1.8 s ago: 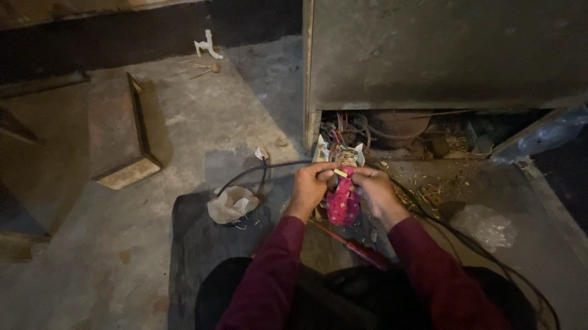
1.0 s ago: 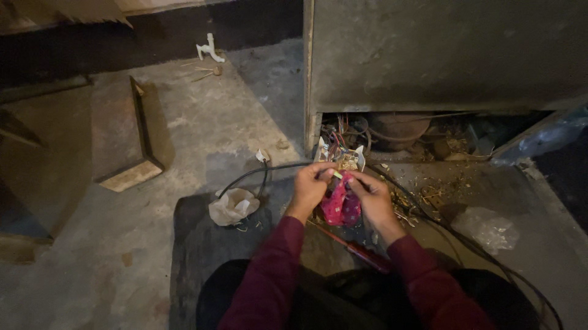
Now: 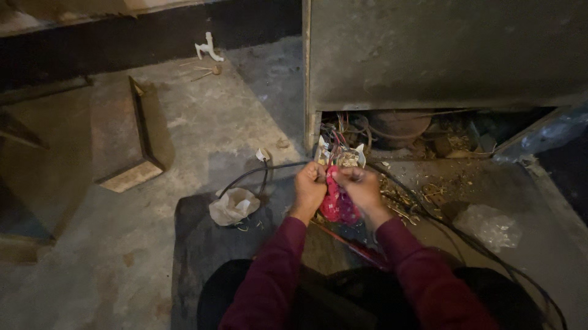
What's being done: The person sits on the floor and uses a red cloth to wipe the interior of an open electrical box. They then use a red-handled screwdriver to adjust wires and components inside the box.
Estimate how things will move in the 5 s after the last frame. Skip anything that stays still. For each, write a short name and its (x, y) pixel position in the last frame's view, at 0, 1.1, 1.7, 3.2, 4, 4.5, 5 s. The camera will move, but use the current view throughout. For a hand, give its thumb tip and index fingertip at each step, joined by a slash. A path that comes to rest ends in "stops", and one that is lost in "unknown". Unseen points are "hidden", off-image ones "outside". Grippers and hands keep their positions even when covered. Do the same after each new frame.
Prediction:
right hand: (337, 176)/(337, 176) (338, 175)/(335, 170) (338, 177)/(338, 174) (340, 179)/(338, 175) (340, 173)/(338, 168) (349, 216)/(338, 184) (371, 202)/(372, 189)

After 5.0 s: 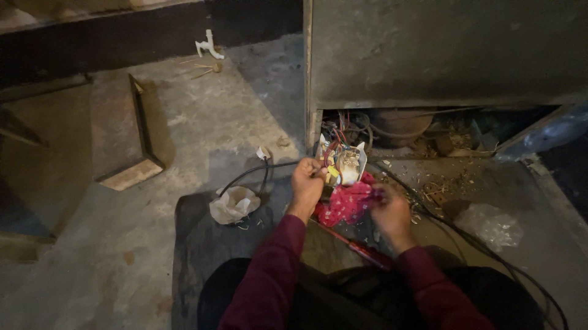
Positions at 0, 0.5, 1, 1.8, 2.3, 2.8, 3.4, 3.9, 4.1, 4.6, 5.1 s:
red patterned cloth: (348, 201) (347, 205) (353, 196) (334, 192) (338, 194) (350, 188) (344, 178) stops
left hand: (327, 170)/(321, 166) (328, 169)/(324, 166) (330, 169)/(324, 161) (328, 172)/(324, 167) (333, 176)/(330, 165) (336, 175)/(333, 162) (344, 185)/(341, 176) (335, 188)/(339, 181) (338, 188)/(335, 182) (338, 192)/(335, 186) (342, 192)/(342, 187)
right hand: (373, 201)/(374, 188) (360, 216)/(360, 192) (366, 183)/(364, 177) (338, 182)/(334, 179) (344, 175)/(334, 171) (362, 174)/(356, 165) (347, 168)/(341, 164) (344, 172)/(339, 168) (349, 168)/(340, 169) (352, 171)/(345, 172) (351, 174)/(342, 178)

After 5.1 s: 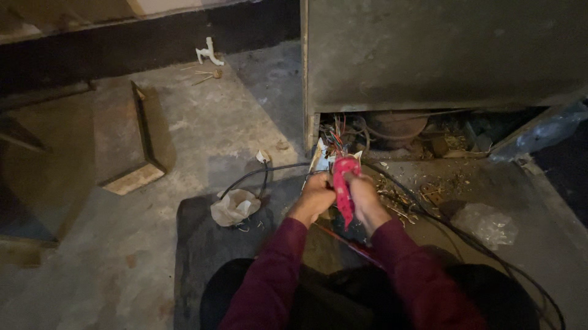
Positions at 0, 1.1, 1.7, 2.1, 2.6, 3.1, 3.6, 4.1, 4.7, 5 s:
red patterned cloth: (344, 183) (352, 184) (342, 182) (354, 183) (350, 184) (345, 184) (349, 186) (348, 191) (347, 192) (345, 199)
left hand: (341, 193)/(340, 188) (337, 185)/(330, 182) (340, 188)/(333, 184) (337, 186)/(330, 180) (340, 187)/(338, 171) (337, 192)/(343, 176) (340, 190)/(343, 171) (339, 189)/(342, 169) (337, 198)/(342, 175) (341, 182)/(341, 176)
right hand: (349, 176)/(340, 179) (366, 172)/(358, 170) (345, 181)/(342, 174) (365, 172)/(360, 170) (354, 185)/(351, 175) (343, 190)/(340, 177) (352, 187)/(348, 179) (351, 191)/(347, 177) (344, 194)/(345, 178) (343, 207)/(339, 184)

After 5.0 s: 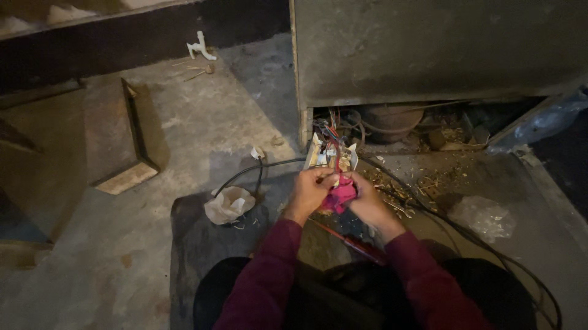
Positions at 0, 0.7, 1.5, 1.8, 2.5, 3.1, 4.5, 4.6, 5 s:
right hand: (338, 201)/(334, 178) (342, 194)/(339, 181) (338, 193)/(339, 179) (342, 206)/(342, 191) (345, 205)/(338, 186) (342, 196)/(341, 179) (345, 197)/(340, 185) (351, 191)/(346, 186) (344, 197)/(339, 184)

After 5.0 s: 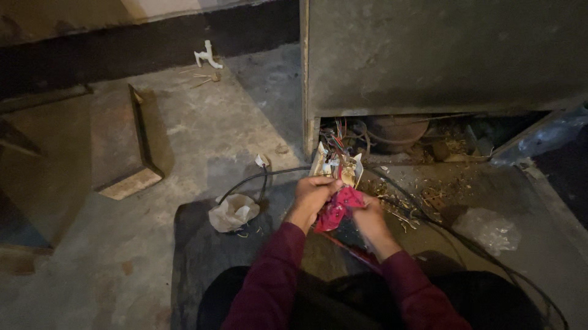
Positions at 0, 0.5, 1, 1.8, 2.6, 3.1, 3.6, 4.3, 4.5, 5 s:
red patterned cloth: (339, 206) (341, 202) (344, 202) (349, 198) (345, 193) (346, 190) (347, 195) (347, 188) (348, 188) (361, 188)
left hand: (342, 182)/(340, 181) (343, 181)/(344, 180) (340, 180)/(339, 180) (336, 185)/(337, 176) (334, 190)/(340, 178) (343, 188)/(348, 174) (341, 196)/(342, 181) (340, 190)/(345, 179) stops
right hand: (347, 206)/(342, 194) (347, 194)/(344, 190) (357, 198)/(352, 190) (357, 196)/(355, 182) (348, 194)/(343, 180) (352, 193)/(350, 182) (353, 201)/(350, 188) (349, 189)/(347, 179) (347, 192)/(349, 175) (365, 189)/(372, 169)

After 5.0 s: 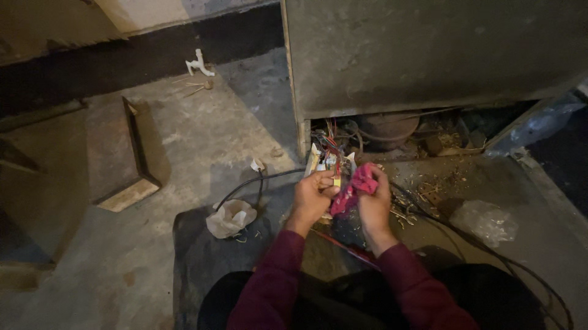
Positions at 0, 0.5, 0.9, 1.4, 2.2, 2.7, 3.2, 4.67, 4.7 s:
red patterned cloth: (356, 187) (348, 181) (342, 194) (339, 197) (335, 200) (332, 190) stops
yellow connector with red wires: (336, 181) (332, 180) (329, 184) (329, 182) (322, 176) stops
left hand: (337, 189)/(334, 174) (333, 186)/(332, 173) (327, 187)/(327, 177) (328, 187)/(330, 176) (321, 177)/(328, 171) (325, 180)/(330, 174) (325, 178)/(331, 172) (319, 174)/(330, 171) (320, 173)/(330, 170)
right hand: (360, 188)/(366, 168) (352, 188)/(350, 180) (352, 192)/(344, 176) (342, 198)/(338, 176) (346, 207)/(336, 175) (342, 212)/(330, 181) stops

